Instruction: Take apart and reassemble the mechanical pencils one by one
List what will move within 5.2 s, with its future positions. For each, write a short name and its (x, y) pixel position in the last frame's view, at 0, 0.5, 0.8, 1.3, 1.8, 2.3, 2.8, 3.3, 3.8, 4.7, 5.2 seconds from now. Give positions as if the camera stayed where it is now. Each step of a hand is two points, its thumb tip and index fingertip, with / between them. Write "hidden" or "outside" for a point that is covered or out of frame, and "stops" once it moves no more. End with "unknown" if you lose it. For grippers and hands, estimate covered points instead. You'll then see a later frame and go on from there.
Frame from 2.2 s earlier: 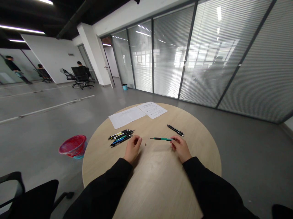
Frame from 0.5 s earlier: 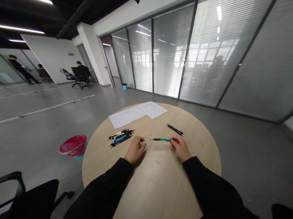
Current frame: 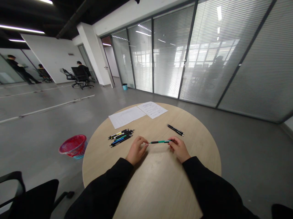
green and black mechanical pencil: (161, 142) (167, 136) (162, 141) (158, 142) stops
thin dark pencil refill tube: (149, 143) (144, 136) (144, 136) (146, 139) (154, 145) (155, 143) (154, 147) stops
left hand: (148, 144)/(149, 144) (138, 138)/(138, 140) (139, 139)/(139, 140) (143, 141)/(143, 142) (147, 144)/(148, 146) (142, 142)/(142, 137) (142, 142)/(143, 140) (142, 142)/(143, 141) (141, 142)/(142, 143) (148, 157)/(144, 140) (148, 157)/(144, 141)
right hand: (169, 141)/(168, 141) (171, 139)/(173, 139) (167, 143)/(168, 143) (165, 145)/(165, 147) (165, 146)/(163, 146) (164, 147)/(164, 150) (164, 149)/(164, 152) (163, 149)/(164, 151) (173, 139)/(174, 145) unknown

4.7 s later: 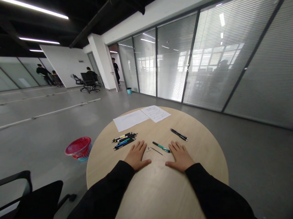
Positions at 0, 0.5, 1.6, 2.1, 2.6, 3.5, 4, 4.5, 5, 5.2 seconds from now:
green and black mechanical pencil: (161, 147) (161, 147) (166, 141) (168, 140) (170, 139) (164, 144) (163, 145) (163, 146) stops
thin dark pencil refill tube: (157, 151) (157, 151) (157, 151) (161, 153) (153, 142) (147, 139) (149, 142) stops
left hand: (151, 162)/(148, 144) (151, 161)/(148, 144) (154, 153)/(156, 148) (158, 151)/(157, 153) (151, 143)/(152, 144) (145, 139)/(144, 140) (146, 142)/(144, 139) (147, 141)/(147, 141) (152, 145)/(150, 143) (151, 144)/(149, 146)

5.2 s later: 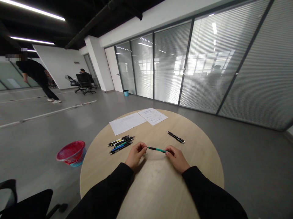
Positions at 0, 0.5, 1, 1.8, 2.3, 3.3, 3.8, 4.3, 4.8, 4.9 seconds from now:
left hand: (148, 148)/(146, 149) (147, 149)/(146, 148) (145, 155)/(143, 156) (142, 148)/(143, 149) (143, 146)/(143, 146) (147, 148)/(146, 149) stops

